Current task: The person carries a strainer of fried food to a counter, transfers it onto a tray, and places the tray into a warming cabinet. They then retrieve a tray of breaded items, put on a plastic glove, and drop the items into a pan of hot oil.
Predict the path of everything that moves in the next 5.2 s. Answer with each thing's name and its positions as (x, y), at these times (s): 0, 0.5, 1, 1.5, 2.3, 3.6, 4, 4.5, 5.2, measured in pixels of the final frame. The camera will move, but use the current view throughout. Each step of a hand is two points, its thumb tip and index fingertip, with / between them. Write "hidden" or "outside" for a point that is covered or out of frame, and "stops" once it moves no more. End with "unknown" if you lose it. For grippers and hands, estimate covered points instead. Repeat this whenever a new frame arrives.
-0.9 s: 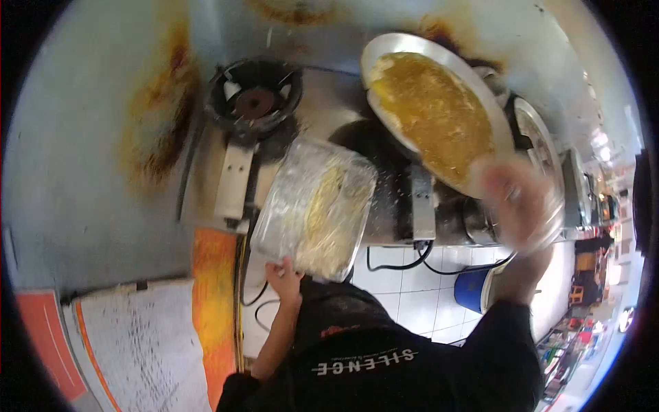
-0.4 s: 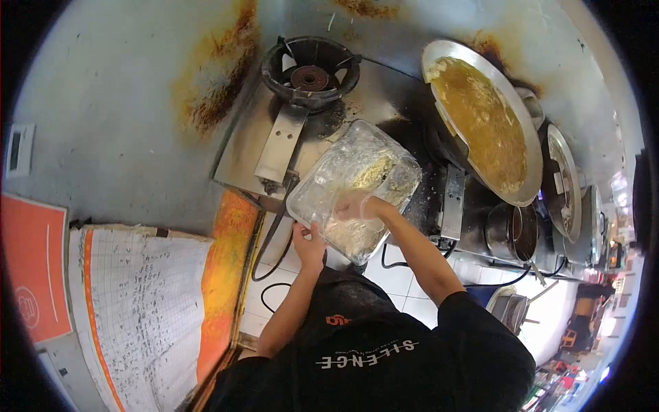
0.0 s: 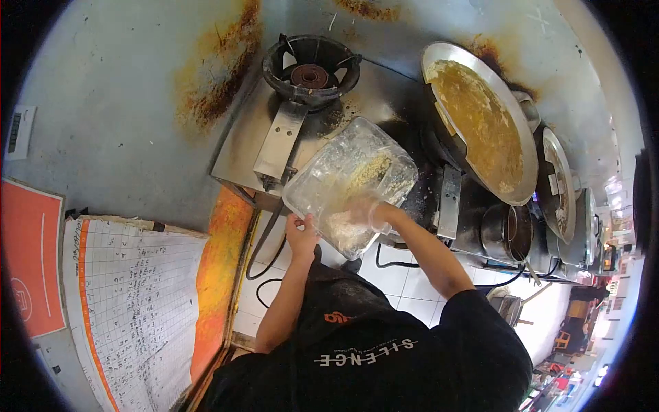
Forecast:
plastic-lined metal tray: (351, 186) (351, 185) (353, 181) (353, 182) (360, 195) (359, 191) (367, 188) (362, 190) (362, 193)
breaded chicken piece: (343, 220) (400, 169) (471, 85) hidden hidden hidden hidden hidden hidden
breaded chicken piece: hidden hidden hidden hidden (350, 219) (509, 106) hidden hidden hidden
left hand: (311, 216)/(306, 218) (313, 216)/(308, 218) (311, 220)/(305, 223) (314, 223)/(306, 225) (312, 216)/(305, 217) (306, 217)/(296, 208) (316, 212)/(307, 210) stops
right hand: (349, 223)/(345, 210) (405, 183)/(413, 174) (480, 74)/(482, 77) (506, 49)/(506, 52) (349, 225)/(349, 207) (518, 99)/(520, 100) (536, 78)/(537, 79) (372, 201)/(371, 196) (354, 213)/(362, 207)

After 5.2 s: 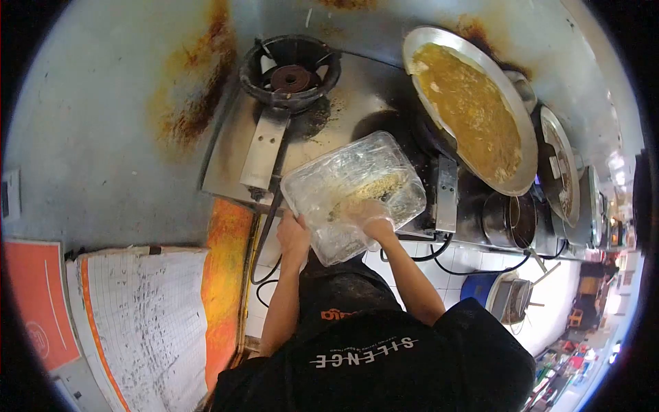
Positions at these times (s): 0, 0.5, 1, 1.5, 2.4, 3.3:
plastic-lined metal tray: (353, 196) (359, 194) (361, 196) (363, 240) (379, 291) (363, 322)
breaded chicken piece: (348, 212) (488, 153) (525, 112) hidden hidden hidden
left hand: (301, 217)/(295, 217) (304, 214)/(297, 216) (303, 222)/(291, 220) (291, 239)/(277, 231) (333, 184)/(330, 190) (371, 253)/(377, 254)
right hand: (346, 217)/(355, 209) (505, 160)/(511, 150) (532, 103)/(534, 105) (538, 240)/(539, 232) (343, 352)/(340, 344) (333, 311)/(334, 311)

